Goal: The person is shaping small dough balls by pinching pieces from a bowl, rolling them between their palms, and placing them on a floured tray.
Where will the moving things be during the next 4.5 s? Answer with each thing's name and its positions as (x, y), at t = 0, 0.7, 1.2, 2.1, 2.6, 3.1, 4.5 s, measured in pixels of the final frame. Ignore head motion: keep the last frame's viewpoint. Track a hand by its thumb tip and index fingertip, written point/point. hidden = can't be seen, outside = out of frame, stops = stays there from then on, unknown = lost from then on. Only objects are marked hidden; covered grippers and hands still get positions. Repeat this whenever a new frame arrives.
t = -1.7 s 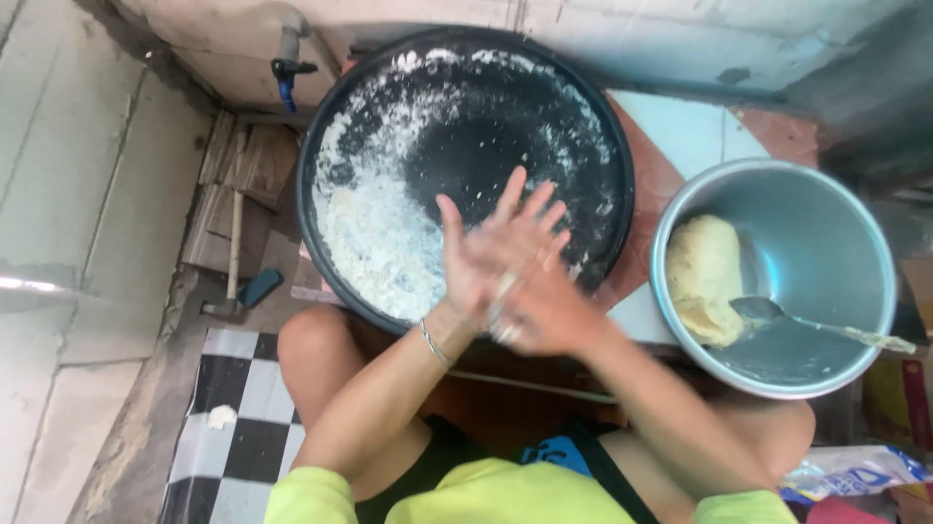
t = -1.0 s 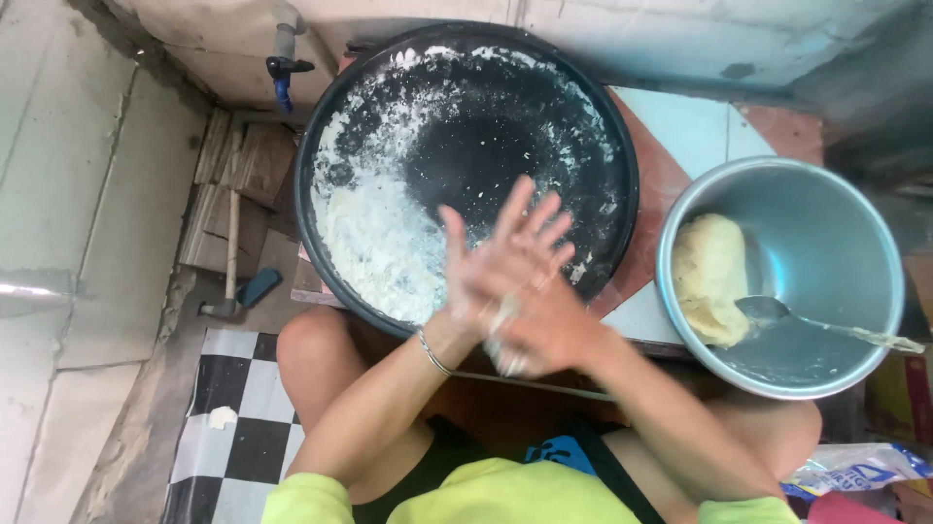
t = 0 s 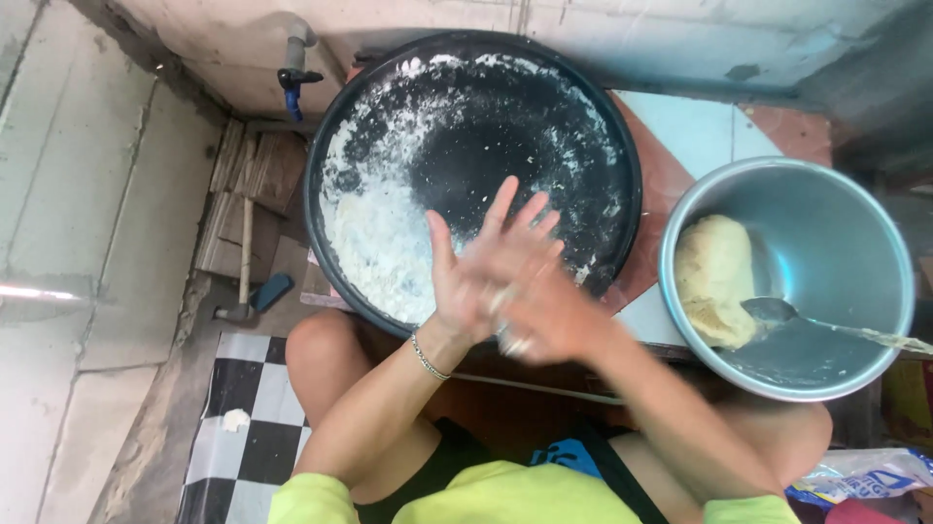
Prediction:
left hand: (427, 220)/(514, 182) (433, 217)/(520, 180) (432, 215)/(531, 192) (440, 218)/(515, 189) (415, 218)/(504, 180) (459, 207)/(536, 195) (430, 228)/(510, 201)
right hand: (494, 330)/(459, 290) (483, 326)/(463, 285) (596, 270)/(532, 207) (490, 323)/(457, 266) (470, 312)/(443, 282) (477, 323)/(455, 283) (501, 302)/(468, 261)

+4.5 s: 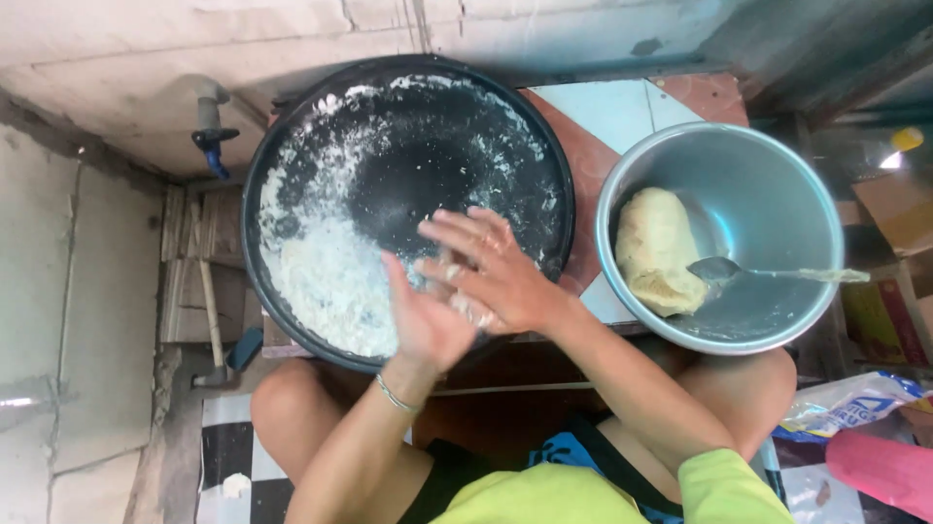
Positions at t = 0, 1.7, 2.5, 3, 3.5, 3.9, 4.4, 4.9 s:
small dough ball: hidden (517, 238) (501, 259) (469, 299) (455, 294) (445, 291) hidden hidden
right hand: (444, 319)/(405, 286) (507, 197)/(501, 211) (486, 218)/(478, 229) (444, 288)/(444, 275) (420, 319)/(397, 293) (426, 314)/(393, 272) (399, 377)/(382, 350) (420, 323)/(393, 288)

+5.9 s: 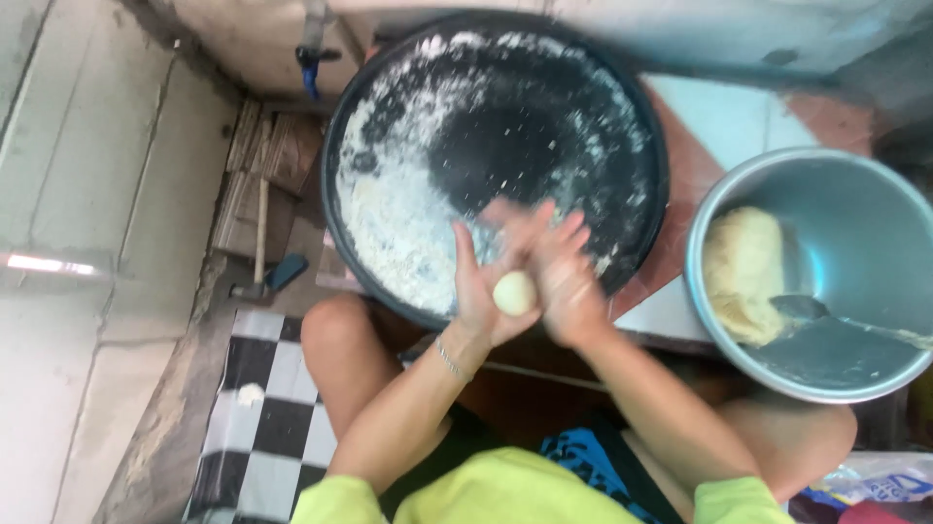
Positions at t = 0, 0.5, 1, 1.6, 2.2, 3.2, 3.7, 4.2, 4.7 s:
small dough ball: (513, 293) hidden hidden (515, 304) hidden hidden hidden (408, 242) (409, 239)
left hand: (436, 219)/(543, 189) (437, 223)/(522, 190) (436, 226)/(525, 189) (437, 234)/(530, 193) (514, 262)/(499, 244) (411, 220)/(508, 178) (449, 221)/(533, 193) (304, 209)/(404, 145) (321, 205)/(409, 151)
right hand: (541, 238)/(561, 204) (487, 331)/(454, 282) (484, 288)/(478, 255) (485, 325)/(459, 281) (496, 308)/(489, 278) (463, 343)/(454, 320) (483, 306)/(454, 268) (467, 251)/(454, 221) (467, 295)/(460, 283)

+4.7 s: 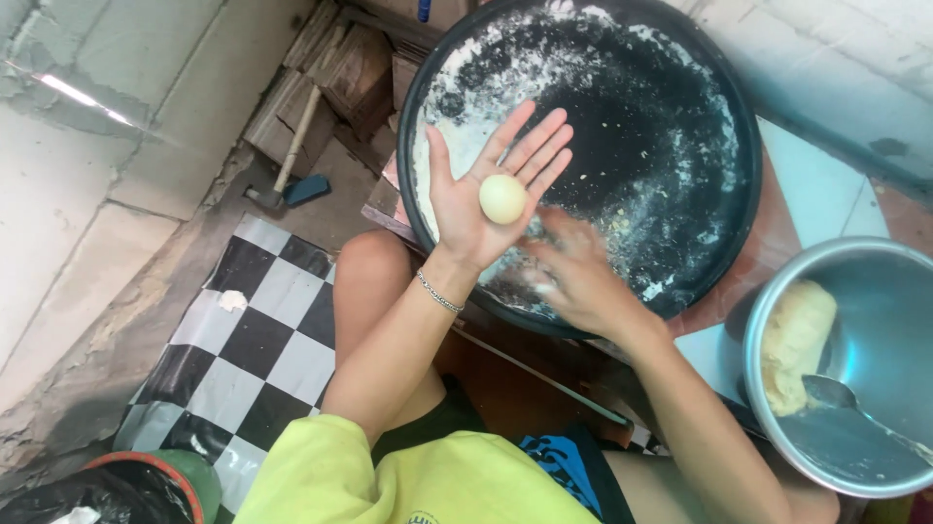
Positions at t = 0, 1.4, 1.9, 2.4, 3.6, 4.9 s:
left hand: (430, 130)/(534, 106) (511, 180)/(615, 175) (515, 182)/(611, 178) (531, 194)/(628, 198) (522, 188)/(621, 175) (514, 186)/(617, 169)
right hand: (527, 274)/(520, 260) (562, 272)/(553, 228) (560, 291)/(536, 264) (566, 271)/(554, 231) (537, 294)/(518, 264) (533, 304)/(527, 267)

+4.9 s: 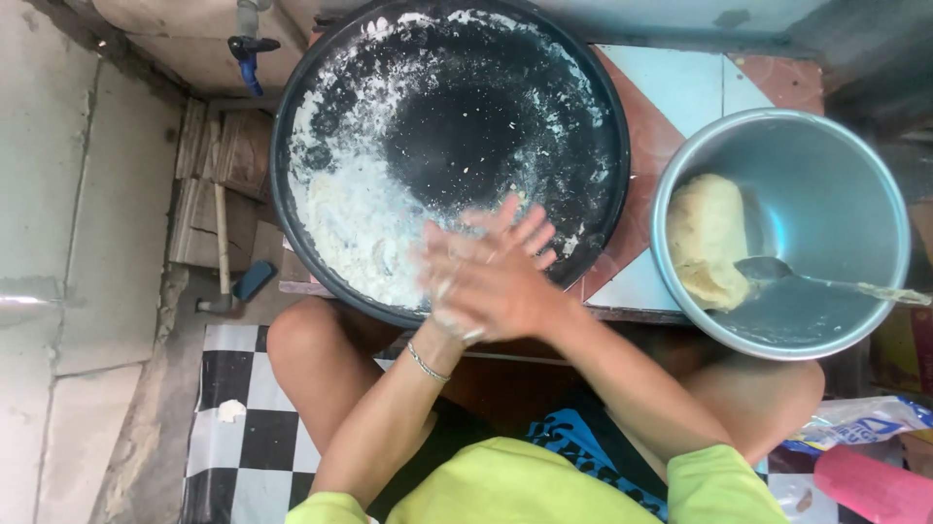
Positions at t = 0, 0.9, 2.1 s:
left hand: (377, 216)/(449, 166) (395, 215)/(479, 193) (420, 231)/(443, 207)
right hand: (438, 316)/(416, 285) (461, 309)/(425, 264) (410, 216)/(455, 170)

